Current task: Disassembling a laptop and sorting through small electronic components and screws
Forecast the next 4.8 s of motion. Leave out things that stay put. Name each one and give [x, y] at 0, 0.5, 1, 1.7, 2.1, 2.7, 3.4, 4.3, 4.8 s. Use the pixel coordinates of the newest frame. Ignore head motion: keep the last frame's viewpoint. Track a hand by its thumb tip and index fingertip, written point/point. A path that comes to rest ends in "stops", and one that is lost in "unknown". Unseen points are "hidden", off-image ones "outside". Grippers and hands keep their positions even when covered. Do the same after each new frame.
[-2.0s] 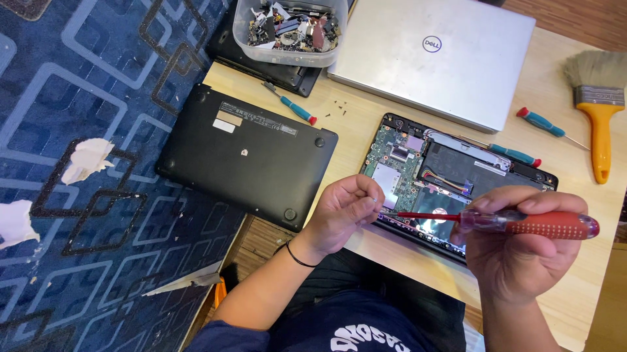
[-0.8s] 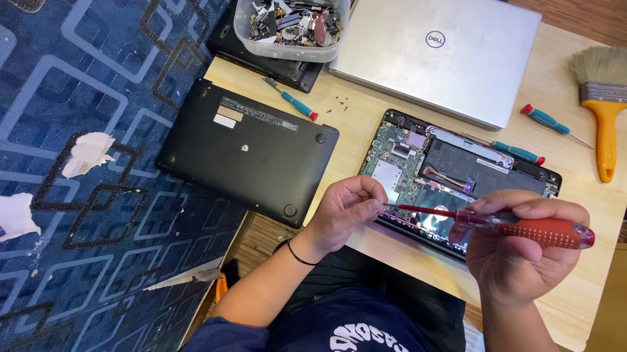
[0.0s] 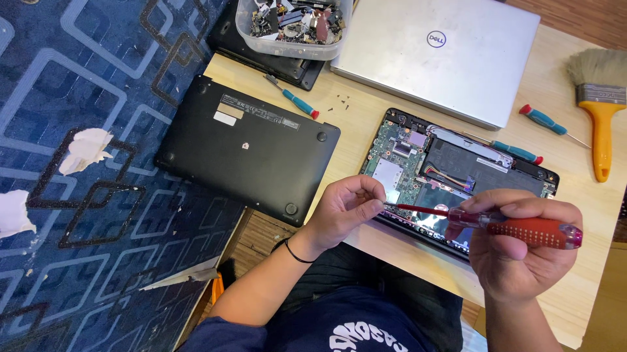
red-handled screwdriver: [492, 223] [505, 203] [473, 146] [421, 178] [472, 146] [446, 132] [428, 140] [414, 134] hidden
tiny screw: [385, 203] [400, 189] [399, 155] [358, 193] [397, 158] [386, 149] hidden hidden hidden
left hand: [381, 205]/[382, 202] [364, 193]/[364, 182] [349, 192]/[364, 191] [340, 196]/[354, 193] [353, 198]/[352, 202] [352, 201]/[350, 199] [385, 156]/[379, 133] [404, 156]/[409, 123] [410, 151]/[410, 128]
right hand: [512, 247]/[518, 212] [528, 219]/[535, 192] [482, 146]/[494, 137] [434, 181]/[436, 167] [484, 134]/[493, 137] [448, 126]/[458, 121] [407, 140]/[444, 122] [432, 135]/[433, 131] [393, 125]/[423, 120]

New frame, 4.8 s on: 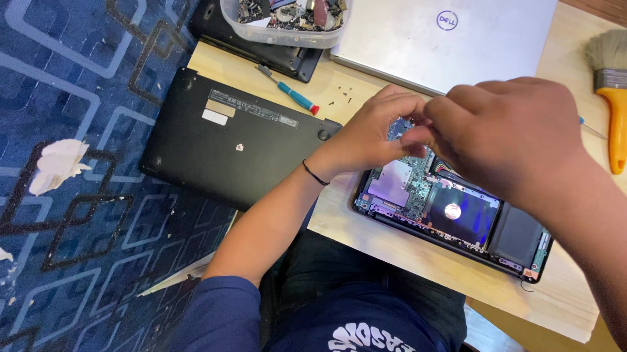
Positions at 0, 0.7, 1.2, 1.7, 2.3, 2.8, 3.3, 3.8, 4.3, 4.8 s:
red-handled screwdriver: hidden hidden hidden [455, 132] [457, 199] [425, 212] hidden hidden hidden hidden
left hand: [427, 154]/[428, 128] [426, 153]/[418, 129] [430, 150]/[418, 129] [389, 166]/[402, 140] [397, 125]/[406, 114] [356, 175]/[358, 169] [365, 210]/[390, 191] [377, 211]/[378, 207] [392, 207]/[384, 191] [389, 216]/[380, 207]
right hand: [411, 128]/[446, 121] [468, 129]/[423, 114] [453, 139]/[439, 126] [454, 137]/[464, 127] [458, 206]/[468, 194] [430, 220]/[427, 207] [358, 217]/[386, 210] [400, 220]/[383, 200] [385, 201]/[394, 193] [392, 213]/[376, 205]

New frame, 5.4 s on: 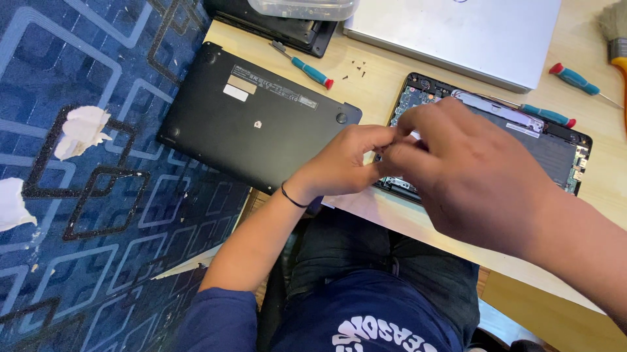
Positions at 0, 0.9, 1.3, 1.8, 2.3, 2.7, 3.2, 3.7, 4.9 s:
red-handled screwdriver: hidden [439, 161] [471, 147] [586, 223] [613, 250] [613, 254] [616, 252] [611, 251] [606, 250]
left hand: [405, 168]/[410, 159] [383, 179]/[388, 169] [396, 166]/[398, 164] [347, 79]/[345, 80] [335, 65]/[344, 68] [335, 72]/[337, 74] [324, 73]/[334, 72] [356, 76]/[360, 83] [357, 77]/[361, 87]
right hand: [417, 166]/[398, 156] [451, 160]/[435, 162] [488, 141]/[483, 143] [612, 229]/[615, 226] outside outside outside outside outside

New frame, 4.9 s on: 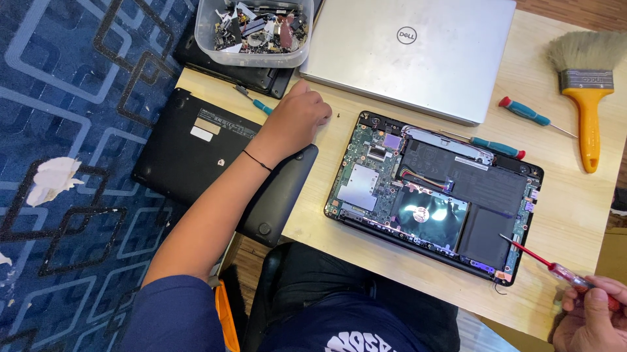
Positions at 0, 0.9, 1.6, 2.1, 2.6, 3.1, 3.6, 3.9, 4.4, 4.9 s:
tiny black screw: hidden [301, 118] [301, 118] [301, 118] [301, 118] [301, 118] [301, 118] [301, 118] [313, 130] [325, 143]
left hand: [315, 115]/[319, 124] [295, 74]/[300, 74] [311, 81]/[322, 75] [317, 116]/[325, 121] [327, 117]/[332, 114] [331, 115]/[327, 120] [255, 28]/[258, 15] [298, 101]/[300, 98] [301, 114]/[301, 117] [323, 137]/[322, 131]
right hand: [595, 287]/[595, 286] [594, 285]/[599, 288] [595, 287]/[598, 287] [593, 285]/[595, 284] [595, 284]/[597, 288] [595, 284]/[598, 288] [595, 284]/[598, 288] [594, 286]/[598, 289] [596, 286]/[598, 289] [610, 293]/[618, 287]

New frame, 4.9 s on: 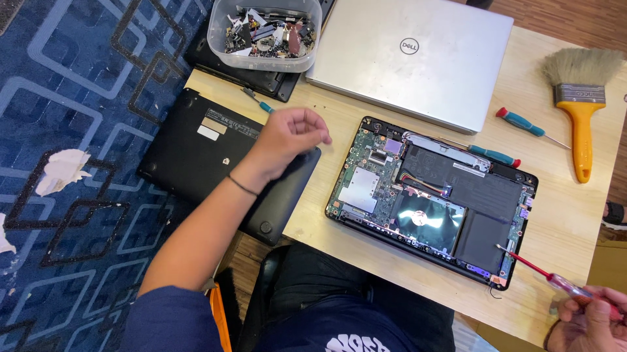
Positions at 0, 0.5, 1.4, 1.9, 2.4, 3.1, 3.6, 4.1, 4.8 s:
red-handled screwdriver: [568, 287] [587, 294] [507, 248] [441, 250] [437, 247] [398, 219] [378, 213] [348, 207] [318, 213]
tiny black screw: [329, 143] [327, 179] [334, 212] [346, 223] [346, 219] [316, 209] [306, 208] hidden hidden
left hand: [327, 138]/[326, 132] [323, 182]/[326, 169] [334, 208]/[336, 201] [347, 223]/[347, 214] [348, 220]/[347, 212] [323, 206]/[327, 202] [321, 211]/[324, 206] [339, 220]/[334, 197] [344, 221]/[335, 205]
right hand: [601, 300]/[608, 294] [621, 305]/[625, 299] [536, 262]/[551, 252] [474, 278]/[480, 252] [466, 273]/[474, 248] [417, 230]/[422, 215] [387, 219]/[394, 208] [338, 218]/[352, 195] [338, 209]/[316, 212]

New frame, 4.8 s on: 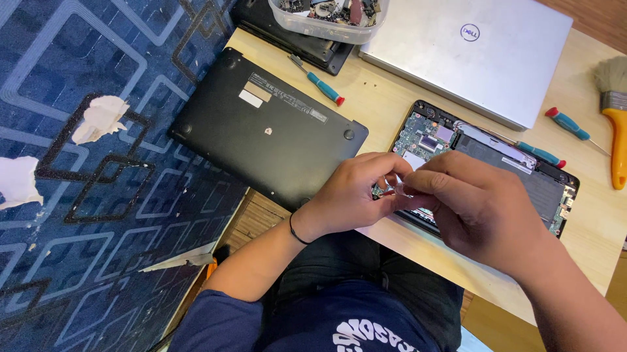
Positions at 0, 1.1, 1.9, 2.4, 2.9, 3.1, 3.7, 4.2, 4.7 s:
left hand: [417, 203]/[409, 185] [411, 210]/[420, 166] [420, 207]/[403, 194] [407, 193]/[394, 193] [397, 193]/[406, 190] [399, 193]/[403, 192] [401, 187]/[412, 166] [410, 200]/[413, 157] [398, 197]/[423, 155]
right hand: [425, 189]/[403, 189] [423, 187]/[409, 184] [399, 209]/[401, 187] [428, 203]/[400, 200] [433, 203]/[405, 204] [430, 207]/[405, 205] [434, 189]/[401, 189] [395, 193]/[395, 174] [388, 185]/[418, 186]

